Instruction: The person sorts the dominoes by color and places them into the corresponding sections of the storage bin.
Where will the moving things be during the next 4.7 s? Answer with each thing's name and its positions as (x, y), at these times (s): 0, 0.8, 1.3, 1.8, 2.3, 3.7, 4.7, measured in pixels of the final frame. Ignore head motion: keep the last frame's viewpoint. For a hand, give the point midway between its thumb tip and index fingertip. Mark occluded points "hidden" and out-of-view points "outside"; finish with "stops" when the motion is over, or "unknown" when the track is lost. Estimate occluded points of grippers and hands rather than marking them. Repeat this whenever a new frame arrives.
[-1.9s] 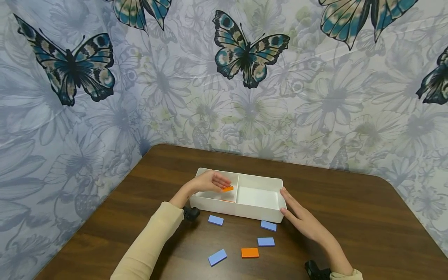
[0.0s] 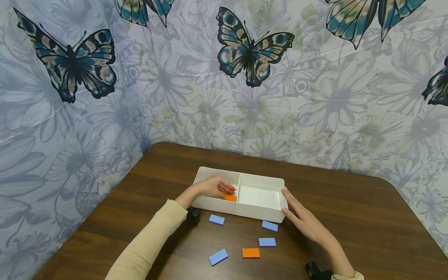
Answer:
left hand: (229, 197) (230, 197) (231, 196) (232, 187) (243, 221) (255, 256) (252, 251)

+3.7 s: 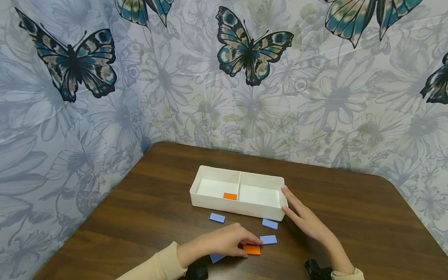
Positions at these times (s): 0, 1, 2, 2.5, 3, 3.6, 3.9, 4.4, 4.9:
orange domino: (252, 250) (253, 249) (251, 258) (252, 257) (254, 253) (250, 237) (244, 217) (232, 190) (231, 186)
left hand: (255, 253) (253, 248) (249, 253) (250, 252) (251, 248) (246, 233) (238, 214) (227, 188) (226, 184)

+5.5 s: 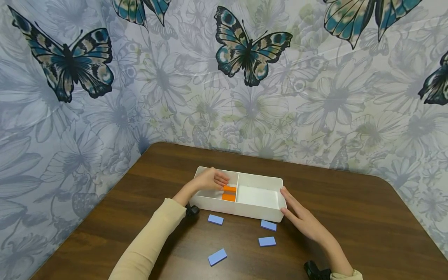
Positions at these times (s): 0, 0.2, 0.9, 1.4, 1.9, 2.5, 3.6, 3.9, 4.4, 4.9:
left hand: (226, 186) (226, 188) (226, 190) (226, 190) (228, 183) (210, 175) (195, 183) stops
right hand: (282, 200) (283, 200) (283, 201) (283, 200) (282, 200) (282, 201) (280, 236) (274, 239) (270, 242) (270, 242)

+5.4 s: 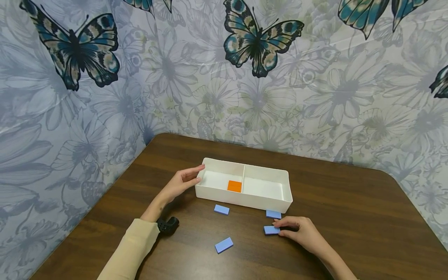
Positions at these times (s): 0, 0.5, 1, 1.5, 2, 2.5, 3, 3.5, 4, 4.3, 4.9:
light blue domino: (272, 230) (272, 219) (266, 192) (253, 183) (249, 188) (249, 192) hidden hidden hidden hidden hidden
right hand: (276, 232) (277, 223) (271, 195) (257, 184) (252, 189) (251, 188) (247, 194) (246, 196) (247, 195) (248, 190) (252, 180)

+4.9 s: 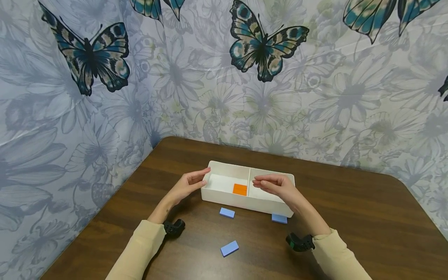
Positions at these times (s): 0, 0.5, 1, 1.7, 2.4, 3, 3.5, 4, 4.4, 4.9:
light blue domino: (230, 248) (230, 248) (230, 248) (229, 247) (230, 245) (238, 229) (254, 206) (260, 185) (257, 184) (255, 192)
right hand: (258, 183) (243, 223) (235, 239) (231, 245) (233, 241) (242, 226) (259, 204) (266, 185) (263, 182) (260, 190)

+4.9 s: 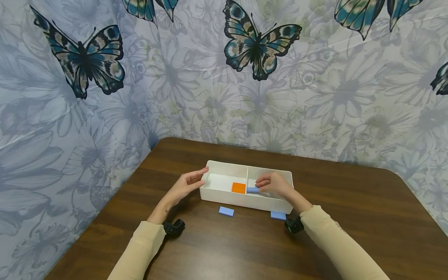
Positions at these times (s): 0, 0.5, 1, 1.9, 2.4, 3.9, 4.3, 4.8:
right hand: (257, 188) (254, 189) (250, 193) (256, 176) (252, 186) (225, 212) (222, 213) (220, 213)

